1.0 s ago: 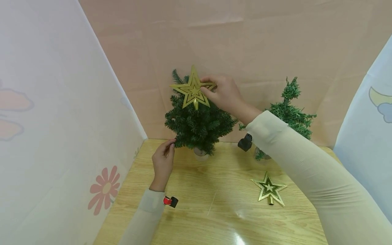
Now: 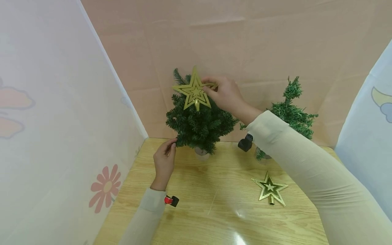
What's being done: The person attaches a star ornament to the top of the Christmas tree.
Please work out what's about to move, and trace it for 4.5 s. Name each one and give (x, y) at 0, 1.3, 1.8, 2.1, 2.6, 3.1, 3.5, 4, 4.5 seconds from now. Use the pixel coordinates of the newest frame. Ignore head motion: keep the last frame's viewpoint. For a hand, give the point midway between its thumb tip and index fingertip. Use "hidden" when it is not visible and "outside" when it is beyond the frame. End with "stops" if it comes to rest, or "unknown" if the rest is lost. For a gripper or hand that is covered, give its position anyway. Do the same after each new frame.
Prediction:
left hand: (178, 142) (178, 143) (178, 143) (178, 143) (179, 143) (178, 142) (182, 141) (194, 144) (206, 148)
right hand: (204, 83) (204, 83) (203, 83) (204, 82) (207, 81) (222, 77) (237, 96) (247, 139) (258, 163)

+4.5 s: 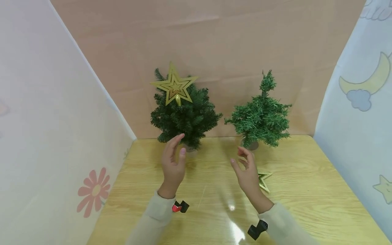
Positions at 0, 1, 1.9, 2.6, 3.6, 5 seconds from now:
shiny gold star tree topper: (259, 179) (259, 179) (259, 179) (259, 179) (256, 178) (248, 179)
left hand: (186, 142) (226, 147) (239, 136) (241, 131) (243, 137) (240, 136)
right hand: (238, 154) (272, 174) (269, 184) (269, 184) (266, 185) (265, 185)

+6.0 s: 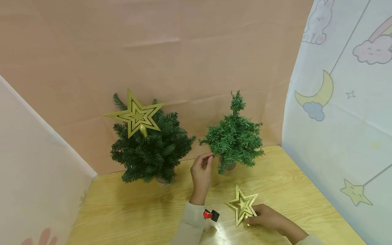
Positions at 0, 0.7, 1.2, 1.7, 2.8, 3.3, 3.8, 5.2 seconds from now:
shiny gold star tree topper: (243, 206) (246, 206) (246, 207) (248, 206) (256, 182) (251, 175) (251, 163) (256, 90)
right hand: (250, 222) (253, 225) (252, 225) (256, 225) (261, 198) (256, 192) (254, 178) (255, 101)

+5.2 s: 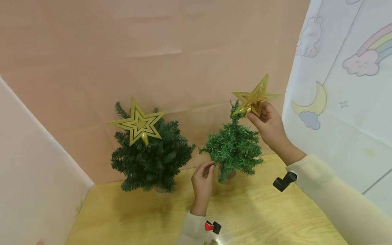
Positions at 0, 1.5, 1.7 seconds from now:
shiny gold star tree topper: (255, 99) (241, 79) (240, 79)
right hand: (254, 109) (244, 89) (243, 89)

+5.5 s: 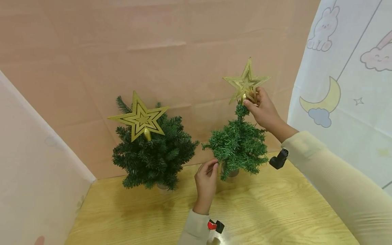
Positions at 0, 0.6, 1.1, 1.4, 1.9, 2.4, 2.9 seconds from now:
right hand: (252, 94) (254, 88) (253, 85) (254, 85) (255, 87) (254, 86) (249, 88)

